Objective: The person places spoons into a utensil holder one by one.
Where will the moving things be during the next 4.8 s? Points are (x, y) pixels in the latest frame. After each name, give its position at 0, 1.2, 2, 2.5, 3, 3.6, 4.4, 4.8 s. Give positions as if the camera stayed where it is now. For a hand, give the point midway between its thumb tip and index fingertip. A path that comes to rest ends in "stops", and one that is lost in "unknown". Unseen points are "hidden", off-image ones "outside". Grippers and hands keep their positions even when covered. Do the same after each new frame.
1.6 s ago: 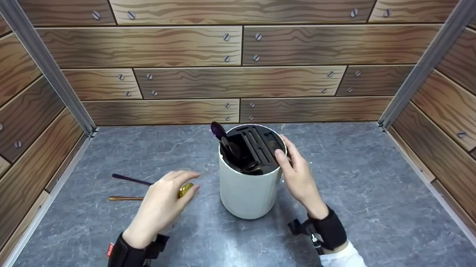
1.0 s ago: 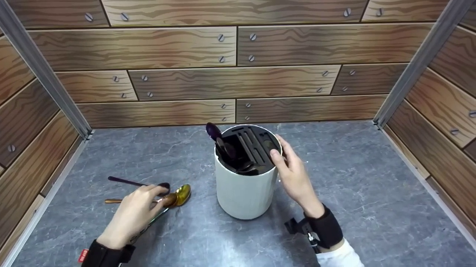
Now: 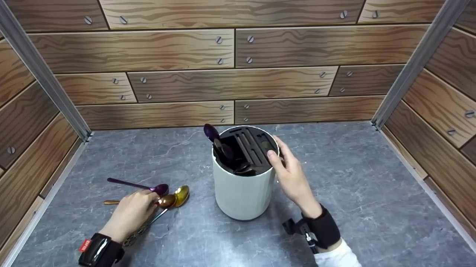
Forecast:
copper spoon: (141, 202) (141, 202) (143, 197) (138, 179) (147, 169) (155, 158) (142, 167) (167, 161)
left hand: (168, 207) (166, 204) (162, 201) (156, 179) (161, 167) (167, 159) (156, 164) (180, 160)

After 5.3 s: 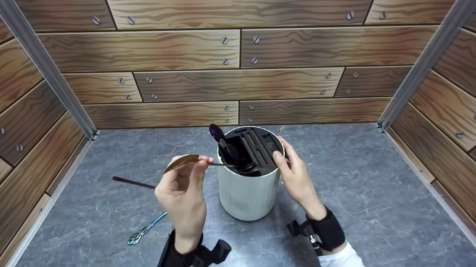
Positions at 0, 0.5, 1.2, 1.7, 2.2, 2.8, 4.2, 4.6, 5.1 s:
copper spoon: (202, 162) (210, 159) (226, 152) (233, 151) (240, 153) (243, 154) (242, 158) (243, 160) (246, 162)
left hand: (213, 161) (222, 158) (239, 157) (244, 159) (249, 162) (250, 163) (247, 165) stops

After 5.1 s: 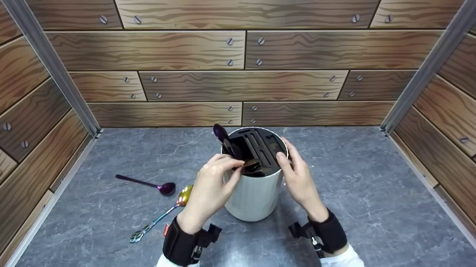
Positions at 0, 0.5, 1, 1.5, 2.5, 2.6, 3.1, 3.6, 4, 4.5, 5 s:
left hand: (250, 168) (251, 170) (246, 171) (226, 169) (198, 188) (196, 190) (191, 198) (188, 207) (187, 209) (184, 211) (182, 211)

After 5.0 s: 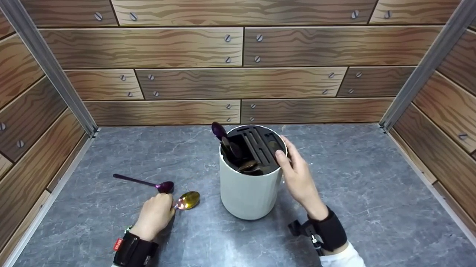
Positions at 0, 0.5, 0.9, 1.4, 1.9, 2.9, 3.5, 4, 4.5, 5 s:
iridescent gold spoon with ornate handle: (165, 211) (168, 206) (172, 193) (170, 180) (170, 175) (160, 157) (199, 158) (218, 158) (236, 155) (241, 155)
left hand: (181, 209) (185, 204) (189, 193) (187, 180) (182, 176) (176, 157) (211, 157) (233, 156) (247, 158) (251, 159)

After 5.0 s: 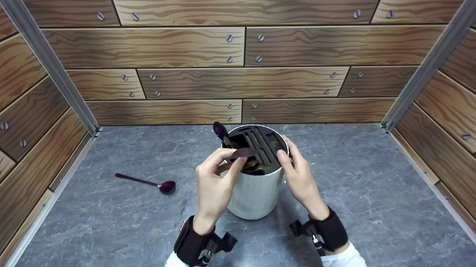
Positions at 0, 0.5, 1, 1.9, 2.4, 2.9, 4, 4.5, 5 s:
iridescent gold spoon with ornate handle: (243, 154) (245, 156) (242, 157) (246, 158) (249, 158) (246, 161) (248, 163) (246, 164) (244, 165)
left hand: (252, 159) (252, 162) (250, 163) (249, 164) (250, 163) (249, 165) (245, 168) (242, 171) (229, 170)

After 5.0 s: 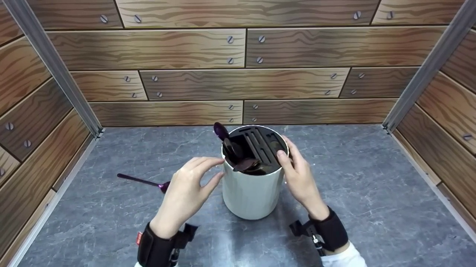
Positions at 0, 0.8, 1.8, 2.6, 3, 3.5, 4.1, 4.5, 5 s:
purple spoon: (148, 182) (148, 182) (148, 182) (149, 181) (146, 187) (145, 191) (163, 170) (169, 162) (176, 159)
left hand: (230, 170) (192, 178) (172, 181) (170, 190) (168, 194) (168, 194) (177, 174) (179, 162) (183, 160)

